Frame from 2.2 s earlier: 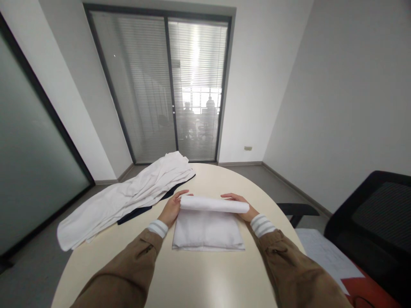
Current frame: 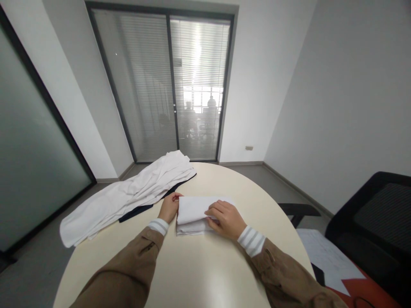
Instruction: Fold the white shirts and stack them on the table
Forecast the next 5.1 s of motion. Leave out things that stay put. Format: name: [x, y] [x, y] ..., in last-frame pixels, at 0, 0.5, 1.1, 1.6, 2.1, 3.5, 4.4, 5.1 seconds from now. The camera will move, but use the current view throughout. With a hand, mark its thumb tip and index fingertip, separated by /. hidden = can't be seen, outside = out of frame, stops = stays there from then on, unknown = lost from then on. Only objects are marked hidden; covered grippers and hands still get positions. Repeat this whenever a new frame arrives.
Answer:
white shirt: [204, 213] [202, 212] [206, 214] [208, 204] [226, 199] [248, 188] stops
left hand: [183, 201]/[184, 197] [187, 196]/[191, 191] [205, 224]/[206, 205] [196, 209]/[196, 197] [198, 214]/[195, 198] [159, 189]/[156, 180] [149, 183]/[141, 177] [173, 193]/[178, 192]
right hand: [208, 218]/[206, 216] [206, 222]/[207, 222] [212, 218]/[208, 202] [211, 214]/[211, 200] [219, 211]/[210, 200] [226, 191]/[224, 183] stops

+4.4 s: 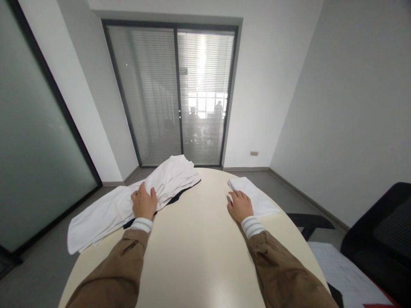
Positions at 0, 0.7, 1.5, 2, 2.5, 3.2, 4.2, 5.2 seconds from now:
white shirt: [131, 202] [132, 210] [145, 229] [152, 232] [164, 230] [183, 233] [187, 235] [197, 237]
left hand: [153, 189]/[145, 183] [176, 201]/[181, 199] [203, 224]/[210, 220] [199, 237]/[200, 218] [197, 259]/[196, 242] outside/[228, 266] [206, 303]/[209, 301] outside
right hand: [232, 202]/[229, 193] [230, 202]/[228, 194] [221, 204]/[216, 190] [215, 205]/[212, 204] [223, 196]/[222, 195] [222, 202]/[225, 187] [227, 203]/[224, 188] [229, 204]/[221, 191]

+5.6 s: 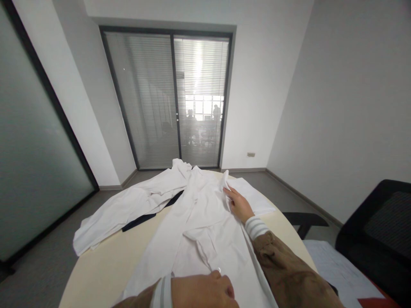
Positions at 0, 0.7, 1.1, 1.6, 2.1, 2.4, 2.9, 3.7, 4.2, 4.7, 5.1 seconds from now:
white shirt: [202, 237] [216, 240] [215, 242] [204, 242] [205, 244] [205, 243] [207, 241] [203, 244] [208, 246] stops
left hand: outside [231, 306]/[240, 287] [198, 234]/[203, 219] [160, 210]/[164, 205] [164, 207]/[163, 208] [162, 209]/[163, 211] [158, 204]/[161, 202] [163, 209]/[164, 208] unknown
right hand: [233, 202]/[222, 188] [243, 212]/[229, 202] [219, 230]/[215, 213] [219, 239]/[217, 215] [231, 255]/[224, 221] [236, 216]/[235, 210] [251, 194]/[252, 195] [208, 225]/[208, 221] outside outside [234, 243]/[245, 237]

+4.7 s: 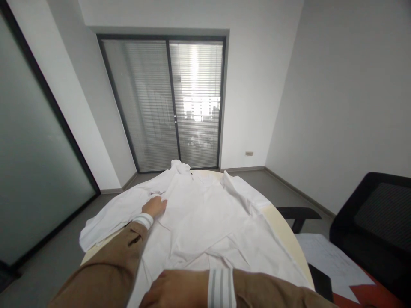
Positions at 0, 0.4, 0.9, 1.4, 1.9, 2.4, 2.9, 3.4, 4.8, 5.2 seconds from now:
white shirt: [204, 238] [205, 238] [205, 238] [205, 238] [205, 238] [205, 237] [205, 238] [205, 237] [211, 241] [212, 242]
left hand: [166, 201]/[161, 204] [164, 202]/[160, 201] [163, 203]/[161, 203] [160, 200]/[160, 203] [161, 201]/[161, 204] [160, 200]/[161, 204] [171, 207]/[170, 208] [177, 226]/[175, 226] [177, 197]/[177, 190] [180, 206]/[179, 203]
right hand: outside [228, 235]/[238, 229] [250, 242]/[250, 235] [252, 247]/[252, 236] [249, 242]/[245, 227] [222, 264]/[228, 256] [241, 189]/[244, 193] [237, 191]/[236, 185] [190, 243]/[181, 224] [190, 237]/[184, 213]

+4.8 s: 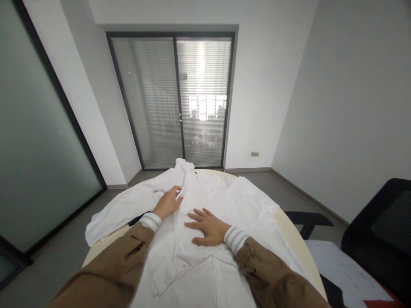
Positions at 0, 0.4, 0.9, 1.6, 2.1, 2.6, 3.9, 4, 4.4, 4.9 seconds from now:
white shirt: [215, 244] [216, 245] [217, 241] [218, 237] stops
left hand: [181, 197]/[182, 189] [185, 206]/[183, 202] [184, 235]/[182, 225] [197, 264]/[184, 259] [193, 251]/[199, 255] [193, 253]/[196, 258] [216, 293]/[217, 290] [219, 298]/[218, 293] [221, 307]/[224, 291] [211, 270]/[220, 261]
right hand: [194, 245]/[185, 224] [194, 238]/[188, 214] [198, 212]/[195, 203] [200, 211]/[200, 194] [202, 208]/[200, 195] [203, 207]/[201, 195] [207, 205]/[204, 195] [208, 205]/[205, 194] [208, 208]/[206, 195] [209, 211]/[203, 199]

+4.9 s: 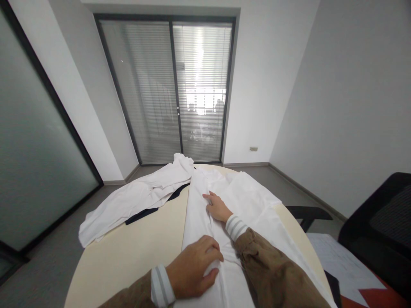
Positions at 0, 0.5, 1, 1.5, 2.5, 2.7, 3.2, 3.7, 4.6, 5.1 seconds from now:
white shirt: [222, 234] [223, 236] [224, 235] [227, 234] [228, 239] [228, 240] [224, 240] [217, 236] [214, 238] [211, 238]
left hand: [214, 274]/[224, 263] [219, 306]/[226, 249] [221, 292]/[227, 282] [222, 247]/[217, 249] [210, 237]/[214, 220] [210, 237]/[214, 220] [211, 236]/[214, 221] [212, 234]/[215, 220] [211, 241]/[207, 216] [204, 234]/[204, 211]
right hand: [210, 208]/[204, 195] [212, 212]/[204, 198] [210, 209]/[204, 198] [212, 206]/[204, 198] [256, 192]/[261, 195] [256, 195]/[259, 199] [237, 192]/[238, 185] [219, 204]/[218, 198] [216, 215]/[218, 216] [219, 222]/[211, 209]

